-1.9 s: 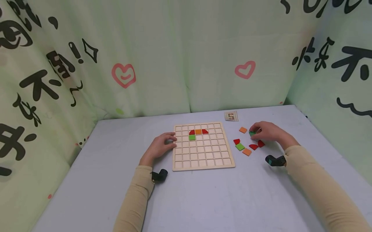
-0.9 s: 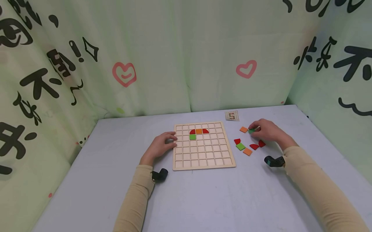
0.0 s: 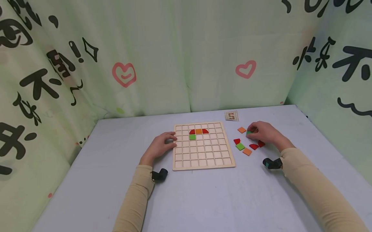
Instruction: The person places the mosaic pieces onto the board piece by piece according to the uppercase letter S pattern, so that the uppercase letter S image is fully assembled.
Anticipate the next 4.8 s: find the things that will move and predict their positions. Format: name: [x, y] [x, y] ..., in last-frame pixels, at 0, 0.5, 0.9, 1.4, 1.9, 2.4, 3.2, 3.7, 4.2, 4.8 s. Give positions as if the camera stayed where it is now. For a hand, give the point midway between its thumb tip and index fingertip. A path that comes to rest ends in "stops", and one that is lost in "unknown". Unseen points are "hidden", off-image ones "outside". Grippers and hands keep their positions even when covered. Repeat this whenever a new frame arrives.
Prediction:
dark green quarter-circle tile: [249, 133] [249, 133] [249, 128] [220, 130] [196, 141] [194, 141] stops
right hand: [251, 133] [251, 132] [250, 129] [222, 131] [199, 142] [195, 141] [198, 143] [197, 142] [199, 140] [229, 131]

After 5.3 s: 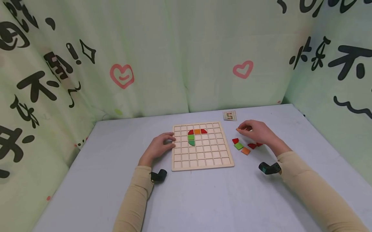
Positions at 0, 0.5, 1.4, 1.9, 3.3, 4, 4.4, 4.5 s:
orange square tile: [239, 130] [239, 130] [239, 130] [239, 130] [235, 129] [210, 142] [203, 143] [201, 143]
right hand: [242, 130] [251, 132] [254, 136] [248, 132] [236, 128] [213, 141] [205, 143] [204, 143]

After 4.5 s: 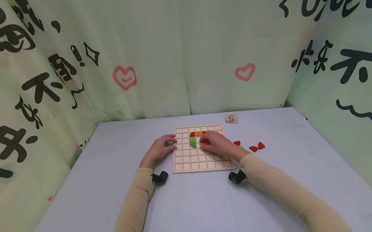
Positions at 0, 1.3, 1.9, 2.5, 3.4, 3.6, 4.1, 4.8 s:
red quarter-circle tile: [237, 143] [237, 143] [237, 143] [237, 143] [237, 143] [237, 142] [234, 141] [229, 139]
right hand: [206, 145] [204, 144] [209, 141] [238, 138] [239, 142] [238, 143] [236, 141] [231, 139]

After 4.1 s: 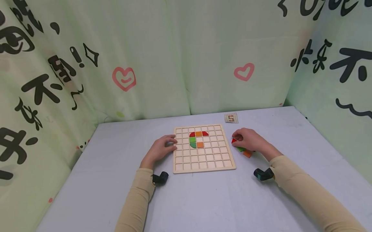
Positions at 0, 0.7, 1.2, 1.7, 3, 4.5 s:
red quarter-circle tile: [234, 140] [229, 138] [215, 140] [208, 140] [207, 144] [208, 145]
right hand: [236, 140] [231, 139] [217, 141] [211, 142] [210, 144] [215, 142]

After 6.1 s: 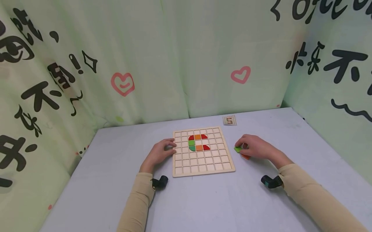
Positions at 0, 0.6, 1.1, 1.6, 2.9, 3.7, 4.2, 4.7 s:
light green square tile: [238, 150] [237, 148] [237, 149] [234, 147] [213, 152] [209, 152] stops
right hand: [242, 149] [241, 149] [240, 149] [236, 147] [215, 152] [212, 152] stops

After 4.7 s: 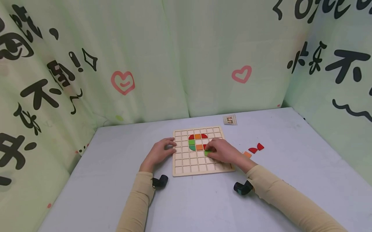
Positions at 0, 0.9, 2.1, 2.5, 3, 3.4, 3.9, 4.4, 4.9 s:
red quarter-circle tile: [260, 146] [260, 146] [260, 145] [258, 145] [258, 144] [254, 142] [248, 141] [239, 145] [218, 155]
right hand: [211, 152] [216, 150] [262, 145] [261, 144] [260, 144] [257, 143] [250, 141] [240, 146] [221, 156]

